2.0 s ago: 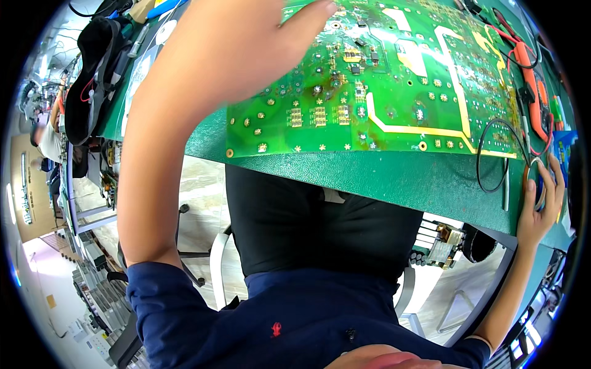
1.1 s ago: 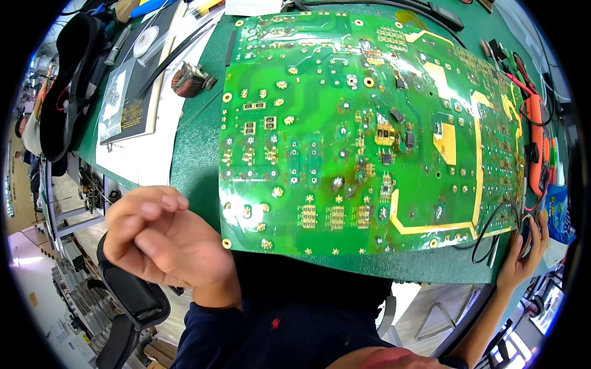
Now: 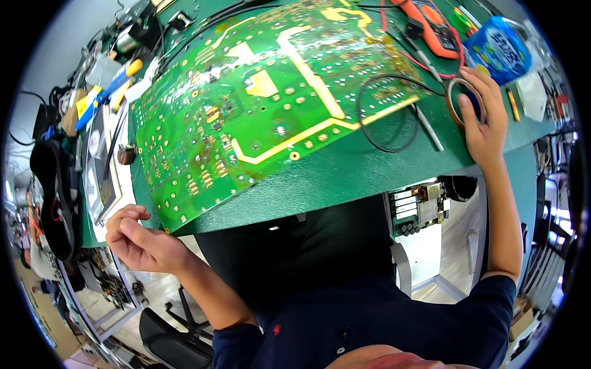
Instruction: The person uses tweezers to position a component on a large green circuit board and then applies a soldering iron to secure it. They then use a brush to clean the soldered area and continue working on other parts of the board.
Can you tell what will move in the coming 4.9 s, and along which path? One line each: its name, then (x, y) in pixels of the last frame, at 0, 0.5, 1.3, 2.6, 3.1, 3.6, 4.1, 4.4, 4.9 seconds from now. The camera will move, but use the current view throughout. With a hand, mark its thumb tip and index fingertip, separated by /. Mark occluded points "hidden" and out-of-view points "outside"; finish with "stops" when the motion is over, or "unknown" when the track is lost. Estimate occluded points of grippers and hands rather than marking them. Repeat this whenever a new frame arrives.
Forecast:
black tweezers: (115, 140) (115, 140) (115, 140) (113, 147) (109, 138) (139, 114) (179, 108) stops
left hand: (120, 222)/(129, 221) (109, 220)/(124, 214) (139, 190)/(136, 182) (112, 155)/(106, 147) (110, 151)/(104, 148) (139, 122)/(137, 105) (177, 117)/(171, 111) (178, 116)/(171, 112) (177, 111)/(168, 105)
right hand: (464, 94)/(464, 73) (467, 108)/(470, 90) (435, 142)/(443, 131) (442, 121)/(456, 129) (442, 124)/(456, 130) stops

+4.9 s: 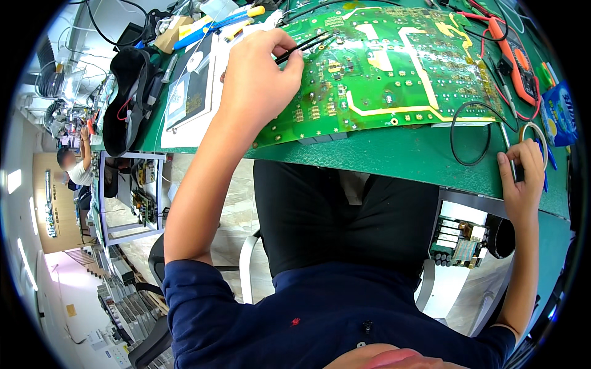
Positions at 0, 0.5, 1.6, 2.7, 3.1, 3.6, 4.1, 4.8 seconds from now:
black tweezers: (297, 50) (296, 50) (295, 86) (349, 162) (371, 173) (383, 175) (403, 184) (406, 184)
small black chip component: hidden hidden (311, 18) (349, 118) (375, 135) (396, 130) (426, 132) (422, 134)
corded soldering iron: (505, 91) (505, 91) (505, 91) (505, 91) (505, 91) (503, 83) (539, 105) (486, 171)
left hand: (298, 53)/(290, 46) (295, 55)/(290, 51) (270, 108)/(294, 109) (329, 183)/(341, 178) (351, 193)/(361, 191) (360, 191)/(379, 189) (382, 193)/(397, 198) (388, 194)/(405, 196)
right hand: (504, 154)/(514, 161) (504, 154)/(514, 161) (504, 155)/(513, 161) (502, 164)/(505, 162) (516, 152)/(521, 142) (501, 87)/(505, 74) (545, 99)/(531, 83) (499, 232)/(497, 153)

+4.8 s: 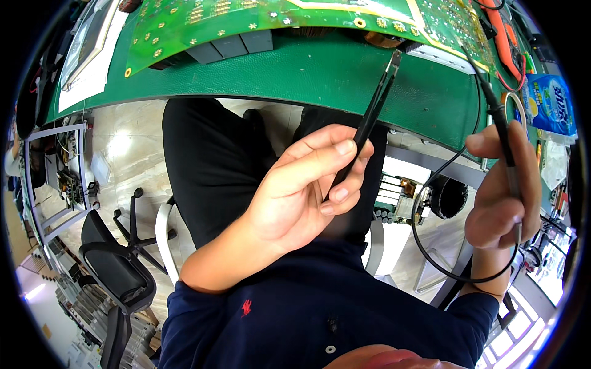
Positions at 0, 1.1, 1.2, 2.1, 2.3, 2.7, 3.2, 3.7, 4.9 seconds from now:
black tweezers: (364, 127) (365, 128) (366, 128) (364, 132) (364, 133) (364, 133) (365, 134) (380, 162) (383, 178)
small black chip component: (396, 57) (391, 69) (391, 69) (388, 75) (389, 75) (389, 76) (391, 76) (419, 127) (423, 157)
corded soldering iron: (501, 125) (450, 129) (450, 129) (451, 129) (452, 127) (450, 131) (484, 125) (483, 96) (475, 115)
right hand: (513, 214)/(507, 106) (470, 172)/(457, 114) (471, 172)/(456, 114) (471, 168)/(454, 111) (470, 170)/(455, 111) (471, 171)/(453, 114) (493, 164)/(471, 103) (435, 166)/(460, 90) (436, 170)/(448, 123)

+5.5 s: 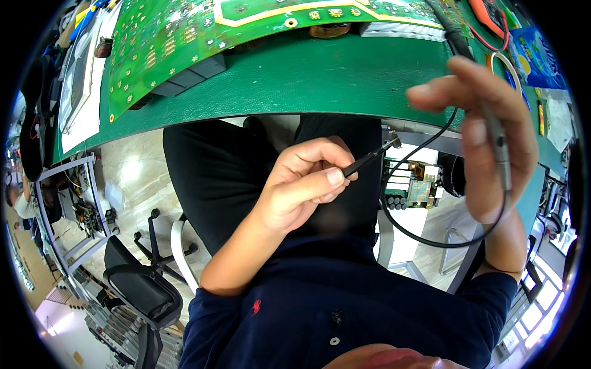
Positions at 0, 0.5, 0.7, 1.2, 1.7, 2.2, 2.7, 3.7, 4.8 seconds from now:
black tweezers: (356, 166) (324, 142) (325, 140) (326, 140) (326, 139) (326, 139) (327, 139) (309, 150) (302, 112)
small black chip component: (395, 140) (366, 122) (365, 116) (364, 118) (366, 119) (366, 118) (369, 117) (370, 111) (365, 88)
corded soldering iron: (471, 69) (469, 81) (460, 92) (449, 110) (446, 113) (444, 112) (443, 110) (462, 86) (468, 86)
left hand: (336, 176)/(349, 171) (311, 156)/(315, 145) (315, 152)/(317, 142) (314, 152)/(317, 140) (315, 153)/(317, 141) (312, 151)/(317, 140) (313, 152)/(317, 140) (296, 164)/(296, 153) (263, 132)/(271, 107)
right hand: (468, 130)/(451, 52) (515, 100)/(458, 54) (491, 97)/(450, 67) (467, 103)/(442, 93) (461, 107)/(440, 94) (460, 107)/(438, 94) (459, 107)/(437, 94) (466, 109)/(438, 84) (485, 90)/(454, 57)

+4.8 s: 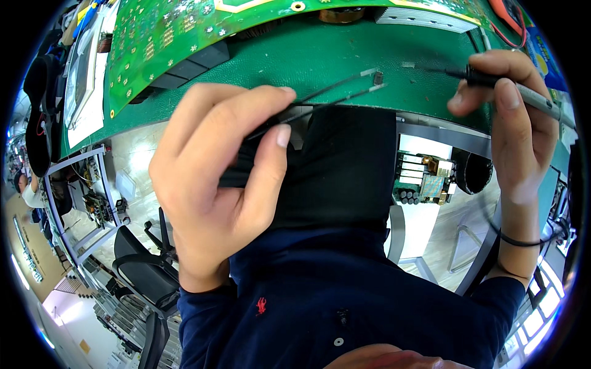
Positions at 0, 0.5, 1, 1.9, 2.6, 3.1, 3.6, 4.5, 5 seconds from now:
black tweezers: (309, 103) (315, 95) (322, 95) stops
corded soldering iron: (488, 80) (474, 77) (468, 95) (448, 127) (434, 139) (450, 130) (441, 132) (463, 111) (471, 106)
left hand: (267, 125)/(275, 99) (269, 111)/(292, 85) (274, 111)/(300, 88) (277, 114)/(303, 87) stops
right hand: (505, 86)/(473, 48) (493, 83)/(462, 55) (486, 96)/(458, 75) (447, 155)/(444, 114) (416, 186)/(435, 123) (432, 174)/(442, 115) (431, 177)/(441, 119) (478, 128)/(451, 88) (496, 109)/(462, 83)

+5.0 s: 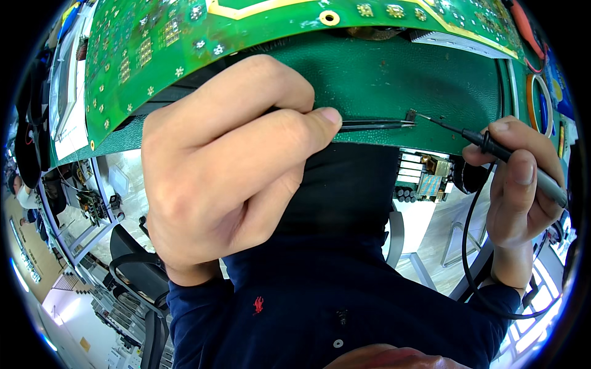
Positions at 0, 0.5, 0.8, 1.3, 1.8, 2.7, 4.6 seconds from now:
corded soldering iron: (497, 150) (494, 128) stops
right hand: (521, 162)/(490, 122) (521, 130)/(485, 104) (522, 129)/(485, 104) (524, 129)/(487, 104) (522, 128)/(486, 104) (522, 123)/(485, 102) (522, 129)/(486, 102)

